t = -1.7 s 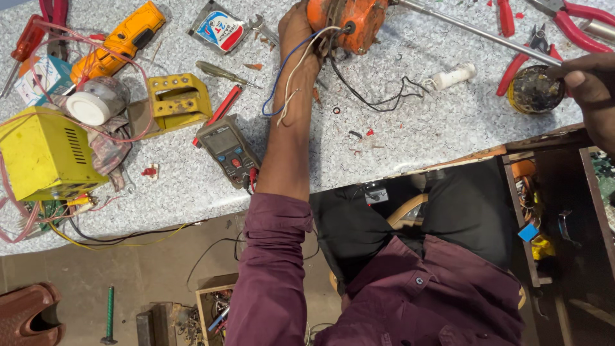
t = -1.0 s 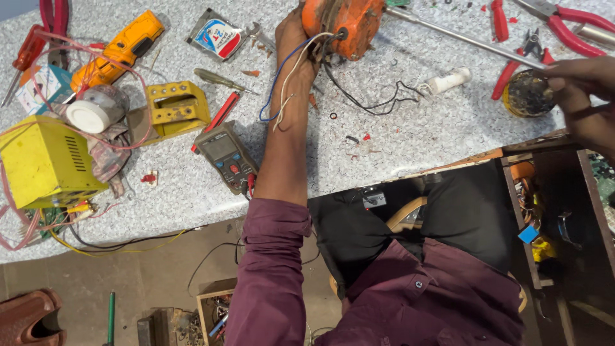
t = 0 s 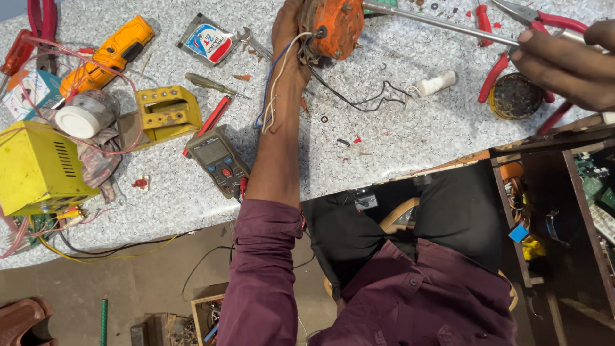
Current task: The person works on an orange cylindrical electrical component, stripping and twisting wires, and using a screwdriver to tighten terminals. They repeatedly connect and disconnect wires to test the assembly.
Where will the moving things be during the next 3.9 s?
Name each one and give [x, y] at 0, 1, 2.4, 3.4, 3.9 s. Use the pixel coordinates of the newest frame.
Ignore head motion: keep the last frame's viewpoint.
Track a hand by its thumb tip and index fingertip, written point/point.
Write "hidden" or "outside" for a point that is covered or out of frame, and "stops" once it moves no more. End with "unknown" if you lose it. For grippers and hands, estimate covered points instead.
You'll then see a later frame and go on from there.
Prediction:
orange cylindrical motor: [332, 26] [335, 28] [328, 24] [357, 34] [368, 32]
T-handle socket wrench with red grip: [466, 30] [488, 53] [514, 42] [583, 20] outside
left hand: [295, 1]/outside outside/[306, 0] outside [323, 1]/outside [341, 7]/[341, 4]
right hand: [549, 76]/[518, 62] [526, 87]/[521, 77] [528, 82]/[530, 72] [554, 34]/[560, 21] [509, 46]/[521, 27]

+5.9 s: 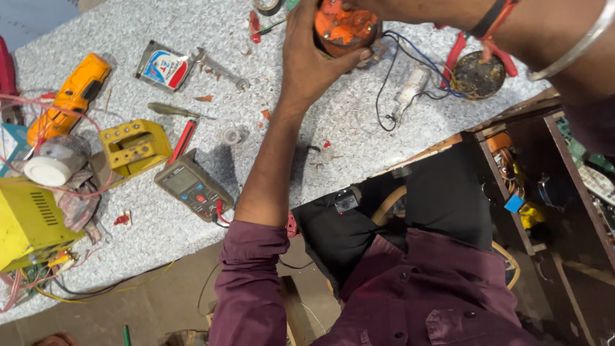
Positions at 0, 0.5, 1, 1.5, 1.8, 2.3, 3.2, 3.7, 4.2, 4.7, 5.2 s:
orange cylindrical motor: [346, 27] [344, 23] [346, 18] [348, 14] [348, 13] [348, 10] [341, 20] [334, 23] [338, 21] [345, 18] [346, 16]

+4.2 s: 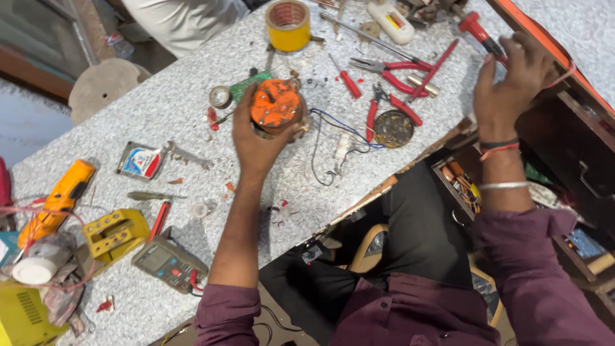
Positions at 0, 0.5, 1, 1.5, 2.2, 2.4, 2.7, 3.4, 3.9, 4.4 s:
orange cylindrical motor: [276, 107] [280, 104] [281, 103] [288, 102] [306, 109] [296, 109] [295, 111] [301, 111] [298, 111] [287, 105]
red-handled long-nose pliers: [387, 69] [387, 69] [387, 69] [398, 60] [417, 45] [385, 76] [358, 108] [399, 151] [431, 173] [391, 44]
left hand: [298, 127]/[253, 85] [301, 123]/[255, 83] [304, 123]/[255, 84] [259, 102]/[250, 97] [308, 119]/[278, 89] [292, 115]/[270, 89] [286, 122]/[274, 89] [296, 125]/[277, 89] [293, 125]/[273, 89] [281, 117]/[264, 86]
right hand: [488, 63]/[493, 49] [431, 80]/[425, 75] [417, 78]/[413, 72] unknown

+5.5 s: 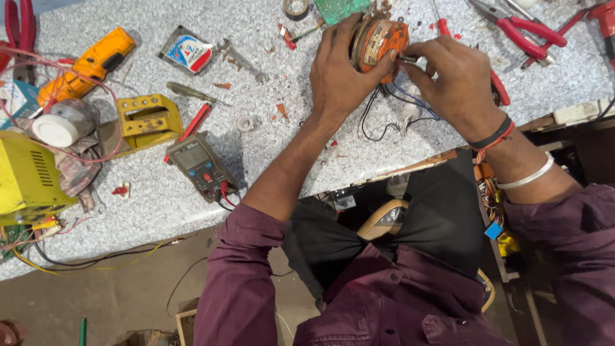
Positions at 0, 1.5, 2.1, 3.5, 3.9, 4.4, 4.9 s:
orange cylindrical motor: [381, 45] [380, 47] [381, 47] [354, 62] [354, 54] [367, 67] [367, 67]
blue wire: [408, 98] [408, 98] [408, 98] [459, 94] [457, 99] [482, 116] [475, 75]
white wire: hidden hidden hidden [423, 104] [420, 101] [439, 110] [420, 112]
left hand: [391, 57]/[357, 12] [389, 59]/[357, 14] [389, 59]/[358, 13] [323, 33]/[338, 44] [327, 28]/[323, 33] [411, 115]/[426, 93] [408, 70]/[421, 59]
right hand: [404, 67]/[411, 58] [407, 62]/[410, 60] [405, 65]/[419, 69] [470, 107]/[473, 102] [482, 106]/[478, 100] [480, 102]/[481, 93] [466, 124]/[468, 117]

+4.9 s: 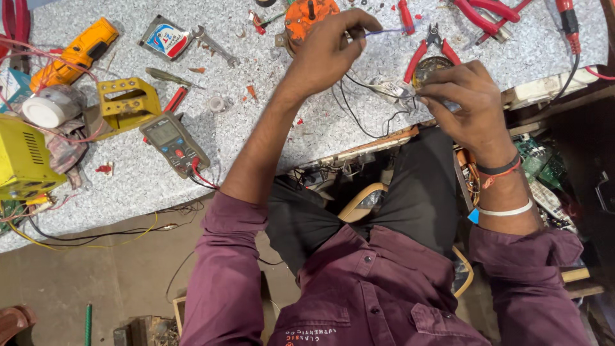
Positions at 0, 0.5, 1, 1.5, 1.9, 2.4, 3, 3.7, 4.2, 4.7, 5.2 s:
orange cylindrical motor: [310, 24] [310, 24] [310, 24] [310, 24] [316, 49] [312, 64] [315, 100] stops
blue wire: [380, 32] [301, 91] [304, 108] [305, 106] [323, 98] [327, 133] [323, 145] [338, 142] stops
white wire: [380, 88] [371, 87] [377, 79] [372, 60] [369, 45] [357, 149] stops
left hand: [366, 48]/[377, 36] [313, 96]/[308, 88] [287, 147]/[284, 139] [306, 103]/[294, 85] [314, 57]/[320, 76] [315, 96]/[322, 109] [312, 190]/[314, 179] [339, 196]/[336, 188] [344, 190]/[341, 183] [350, 190]/[349, 184] [347, 189]/[344, 179]
right hand: [424, 98]/[423, 91] [399, 111]/[407, 94] [409, 81]/[413, 71] [421, 50]/[408, 42] [414, 38]/[421, 44] [356, 182]/[359, 175] [359, 181]/[359, 174] [365, 179]/[365, 173] [364, 183]/[367, 178] [362, 184]/[365, 179] [359, 182]/[364, 177]

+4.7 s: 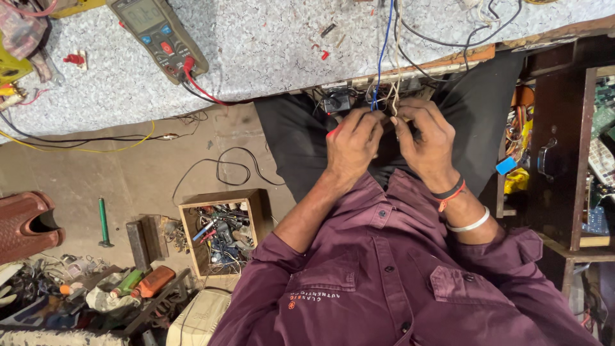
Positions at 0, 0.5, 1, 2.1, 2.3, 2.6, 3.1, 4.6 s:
white wire: [398, 65] [398, 64] [398, 62] [398, 60] [397, 60] [397, 59] [397, 55] [384, 72]
left hand: [378, 121]/[379, 114] [375, 120]/[374, 107] [376, 118]/[373, 112] [374, 105]/[369, 101] [376, 103]/[372, 99] [378, 100]/[376, 95] [381, 108]/[377, 88] outside
right hand: [395, 116]/[401, 111] [392, 113]/[399, 108] [391, 113]/[399, 108] [391, 114]/[398, 108] [390, 113]/[397, 107] [388, 113]/[395, 107] [390, 109]/[395, 102] [386, 113]/[390, 103]

